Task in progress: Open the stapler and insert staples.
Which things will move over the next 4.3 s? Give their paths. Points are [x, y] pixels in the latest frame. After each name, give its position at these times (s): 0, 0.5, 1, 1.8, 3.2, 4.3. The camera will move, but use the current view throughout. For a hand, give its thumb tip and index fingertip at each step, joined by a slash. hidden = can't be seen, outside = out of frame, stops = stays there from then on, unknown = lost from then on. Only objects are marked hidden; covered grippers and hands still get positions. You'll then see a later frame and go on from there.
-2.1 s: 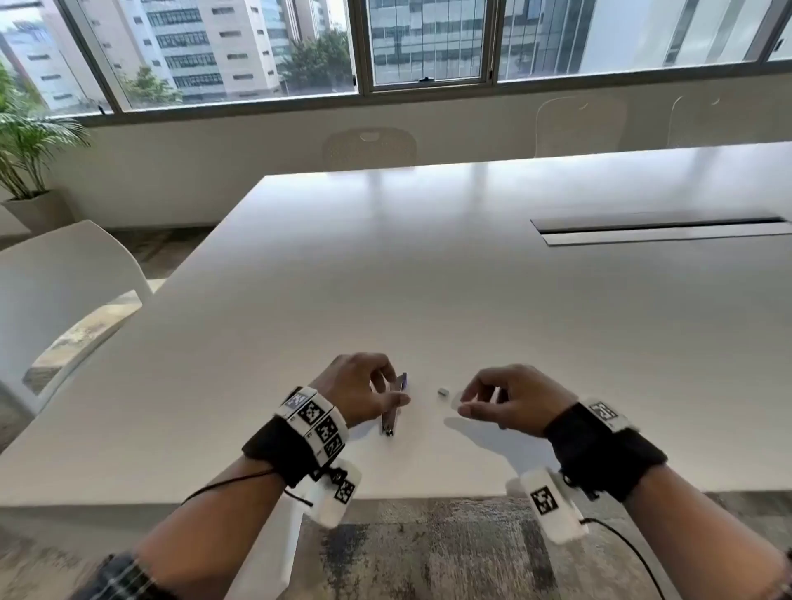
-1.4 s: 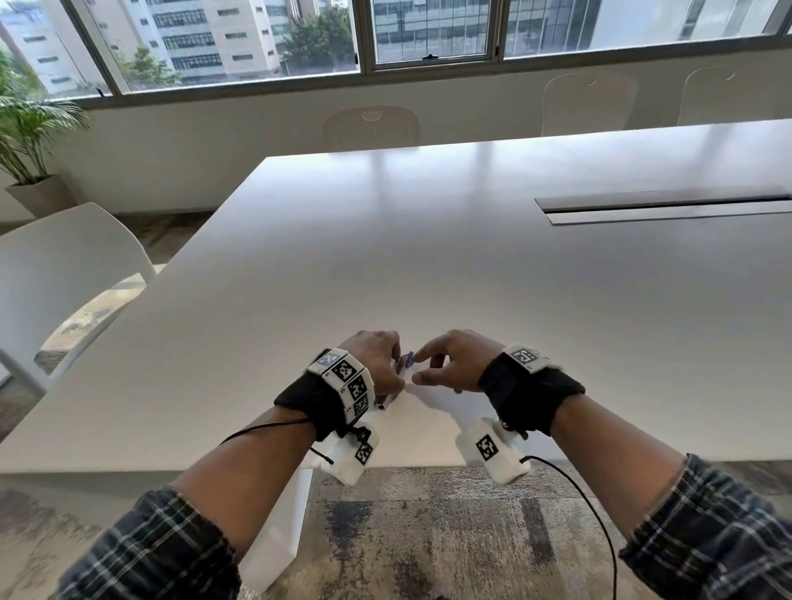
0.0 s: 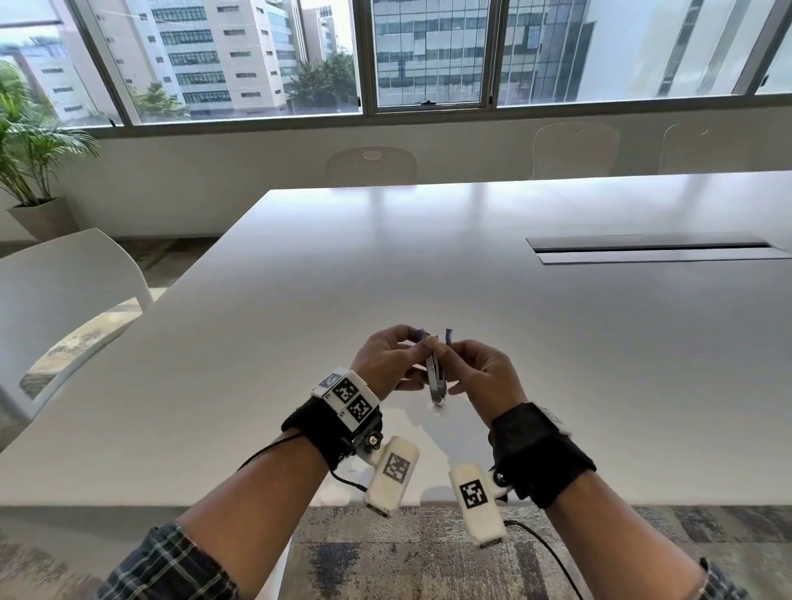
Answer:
small blue and metal stapler: [436, 369] [441, 378] [448, 367] [439, 350] [443, 375] [444, 385]
left hand: [434, 337]/[431, 344] [437, 351]/[430, 354] [420, 340]/[413, 341] [406, 364]/[398, 346] [420, 377]/[464, 369] [451, 390]/[459, 376]
right hand: [437, 344]/[434, 357] [443, 338]/[438, 345] [465, 322]/[461, 331] [496, 352]/[479, 345] [473, 379]/[463, 382] [460, 391]/[447, 386]

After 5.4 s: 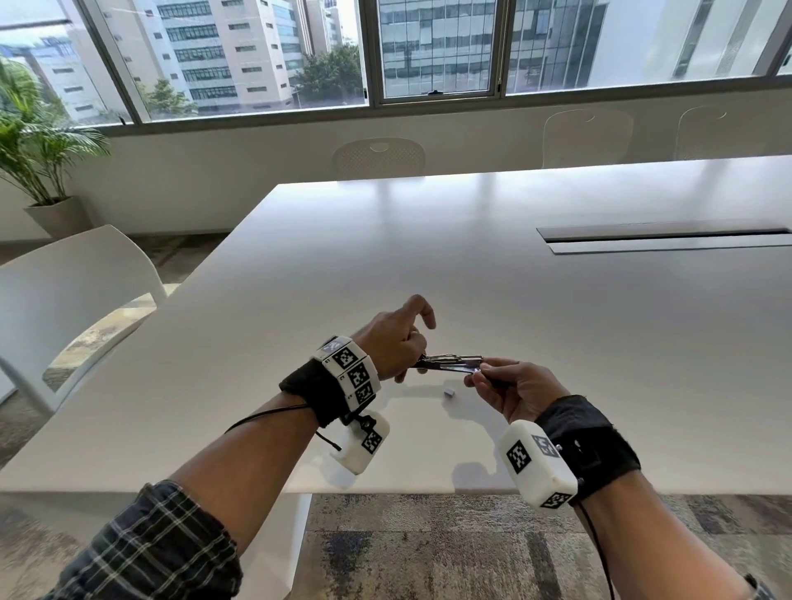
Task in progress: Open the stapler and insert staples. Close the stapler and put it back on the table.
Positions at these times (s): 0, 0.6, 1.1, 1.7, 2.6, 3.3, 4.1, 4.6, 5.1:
small blue and metal stapler: [445, 364] [420, 358] [417, 364] [412, 369] [423, 349] [428, 343] [419, 344] [423, 342] [423, 338]
small strip of staples: [449, 395] [449, 395] [449, 395] hidden hidden hidden hidden [433, 343] [434, 340]
left hand: [413, 339]/[431, 332] [409, 349]/[398, 348] [405, 361]/[387, 356] [405, 375]/[388, 362] [412, 359]/[400, 346] [418, 356]/[412, 343] [423, 356]/[415, 343] [426, 353]/[419, 341] [429, 349]/[420, 338]
right hand: [484, 372]/[473, 364] [459, 368]/[460, 370] [444, 391]/[449, 387] [449, 399]/[453, 396] [490, 332]/[482, 328] [448, 342]/[450, 331] [435, 345]/[437, 335] [439, 346]/[442, 336] [441, 343]/[444, 334]

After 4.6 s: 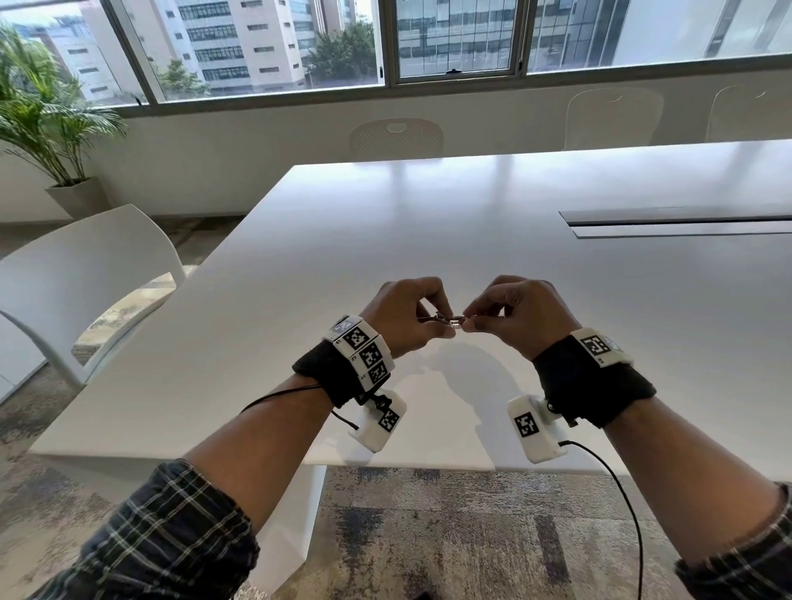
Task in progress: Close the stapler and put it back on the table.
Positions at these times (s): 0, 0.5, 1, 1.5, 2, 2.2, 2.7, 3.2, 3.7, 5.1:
small blue and metal stapler: [448, 320] [448, 317] [449, 320] [454, 319] [465, 313] [466, 315] [467, 318] [462, 320] [461, 317] [461, 312]
left hand: [451, 332]/[444, 320] [453, 328]/[444, 316] [456, 333]/[449, 321] [456, 331]/[446, 318] [447, 318]/[443, 310] [451, 314]/[443, 309] [462, 313]/[445, 310] [450, 308]/[447, 302] [453, 307]/[450, 309] [451, 320]/[474, 286]
right hand: [464, 325]/[467, 315] [466, 321]/[470, 313] [462, 328]/[464, 320] [465, 333]/[461, 321] [485, 320]/[495, 305] [485, 325]/[490, 303] [481, 331]/[487, 305] [481, 328]/[486, 304] [477, 325]/[484, 300] [479, 319]/[490, 295]

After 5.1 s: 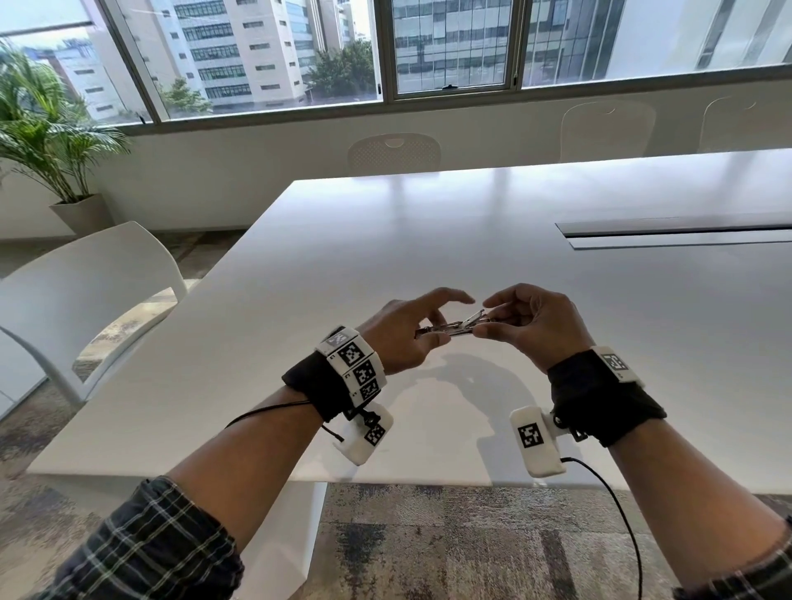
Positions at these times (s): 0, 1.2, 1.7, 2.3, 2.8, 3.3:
small blue and metal stapler: [458, 327] [459, 348] [467, 346] [464, 366] [454, 374] [457, 400]
left hand: [448, 335]/[470, 300] [434, 336]/[435, 327] [474, 338]/[458, 359] [469, 353]/[462, 365] [464, 363]/[449, 378] [472, 390]/[449, 395]
right hand: [475, 334]/[486, 310] [491, 337]/[494, 319] [480, 329]/[474, 314] [464, 337]/[466, 320] [455, 349]/[465, 356] [456, 374]/[462, 376]

